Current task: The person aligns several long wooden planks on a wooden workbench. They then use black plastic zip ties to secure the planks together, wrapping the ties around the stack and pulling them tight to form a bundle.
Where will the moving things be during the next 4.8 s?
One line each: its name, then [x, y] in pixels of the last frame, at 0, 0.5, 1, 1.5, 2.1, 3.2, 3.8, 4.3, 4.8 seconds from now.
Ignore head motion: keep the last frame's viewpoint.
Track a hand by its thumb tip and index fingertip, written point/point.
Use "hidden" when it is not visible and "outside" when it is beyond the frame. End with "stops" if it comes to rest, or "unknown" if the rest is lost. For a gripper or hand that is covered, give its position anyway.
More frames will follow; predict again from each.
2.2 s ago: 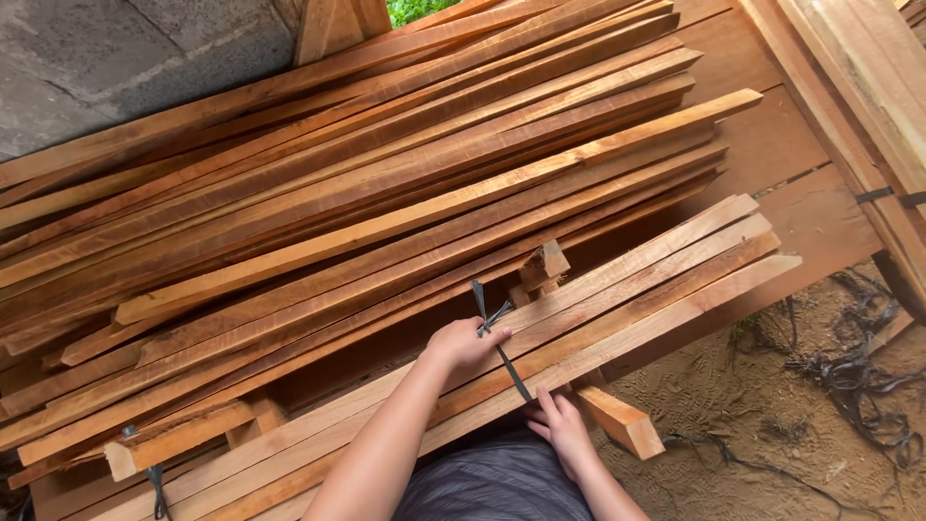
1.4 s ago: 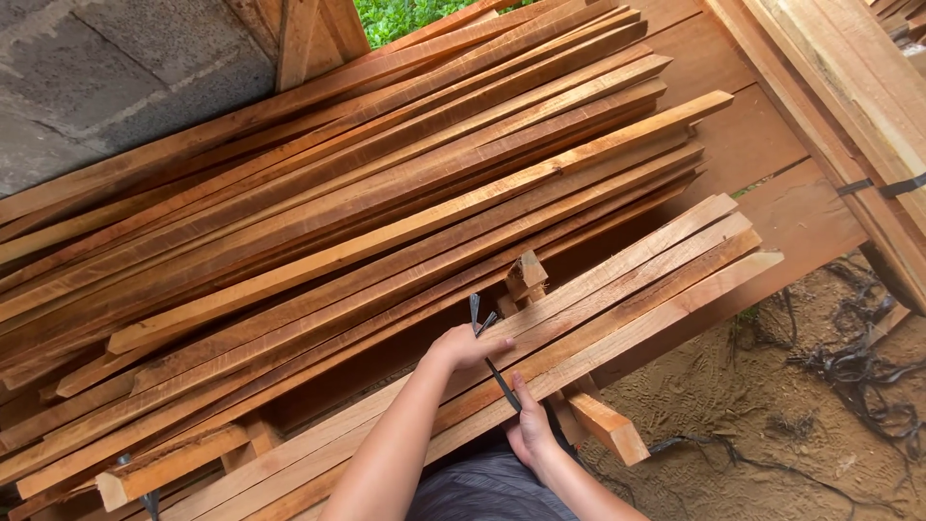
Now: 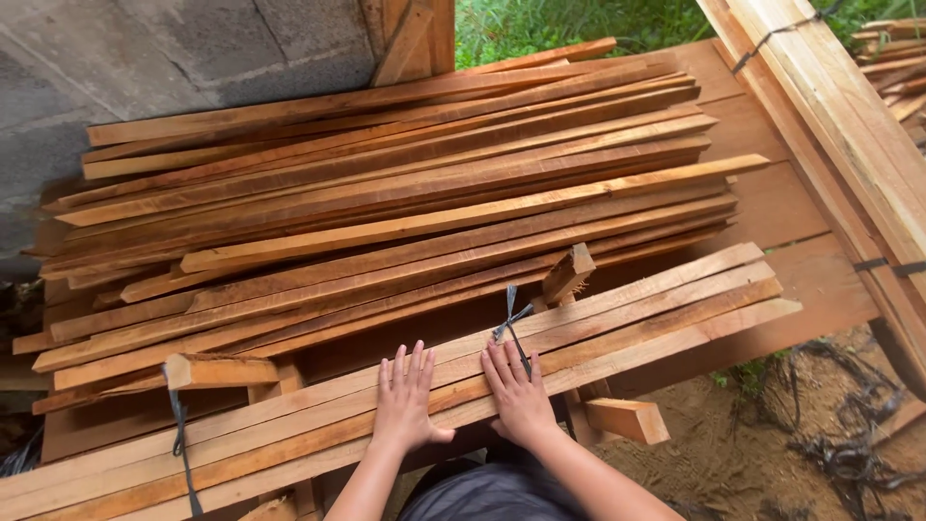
tied bundle of wooden planks: [354, 417] [372, 414] [374, 409] [397, 397] [388, 410] [394, 410] [392, 405] [382, 420] [390, 444]
left hand: [452, 440]/[427, 350] [428, 429]/[434, 364] [435, 428]/[440, 362] [417, 430]/[429, 437] [395, 437]/[407, 439] [393, 441]/[401, 430] [389, 438]/[404, 429] [390, 454]/[393, 443] [404, 444]/[412, 436]
right hand: [492, 425]/[486, 350] [503, 420]/[494, 349] [486, 427]/[500, 351] [424, 377]/[433, 324] [392, 384]/[431, 371] [372, 394]/[407, 364] [388, 383]/[426, 353] [379, 419]/[417, 365] [416, 475]/[437, 408]

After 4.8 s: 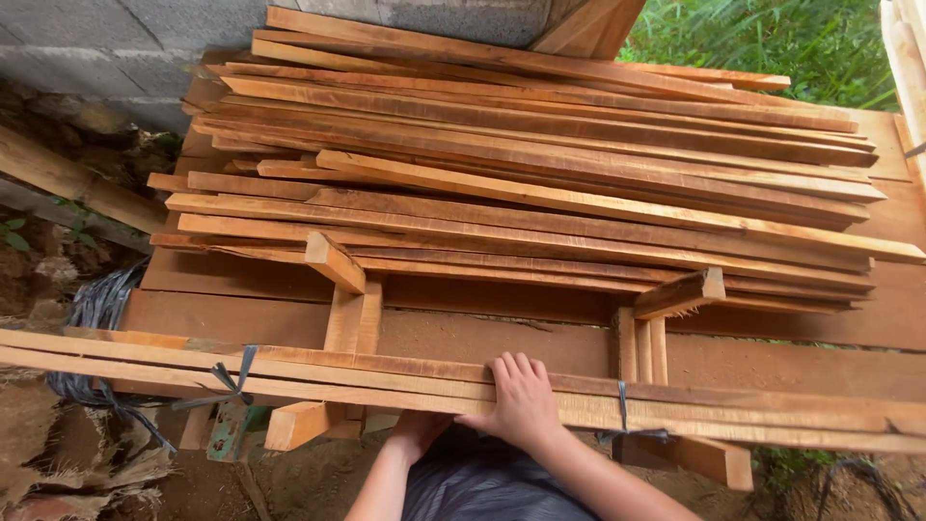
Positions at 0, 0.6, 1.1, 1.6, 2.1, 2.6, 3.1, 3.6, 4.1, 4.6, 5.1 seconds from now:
tied bundle of wooden planks: [431, 388] [443, 387] [420, 397] [437, 392] [445, 397] [427, 402] [440, 389] [433, 385] [440, 385] [446, 385] [448, 378]
left hand: [437, 396]/[444, 391] [553, 409]/[551, 419] [651, 395]/[615, 378] [644, 383]/[623, 386] [656, 389]/[631, 387] [539, 437]/[549, 360] [488, 417]/[512, 350] [490, 410]/[507, 359] [479, 414]/[478, 349] [432, 403]/[437, 349] [432, 400]/[433, 346]
right hand: [459, 421]/[495, 368] [570, 409]/[561, 398] [645, 421]/[614, 405] [650, 401]/[611, 386] [662, 405]/[617, 380] [631, 414]/[597, 405] [535, 431]/[557, 373] [525, 421]/[549, 371] [523, 428]/[547, 369] [457, 420]/[485, 373] [449, 420]/[480, 361]

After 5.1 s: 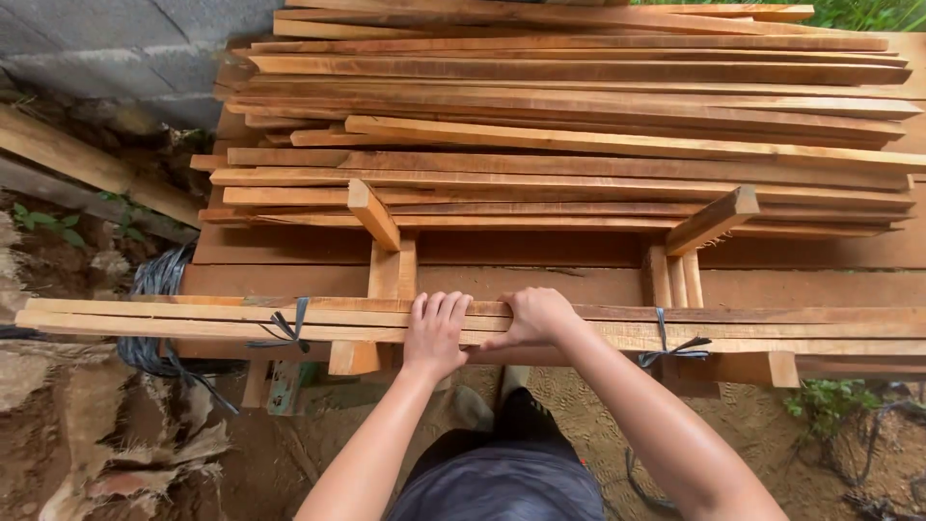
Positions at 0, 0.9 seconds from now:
tied bundle of wooden planks: [480, 326] [476, 349]
left hand: [467, 349]/[465, 297] [291, 360]/[270, 368]
right hand: [485, 360]/[509, 310] [370, 329]/[377, 301]

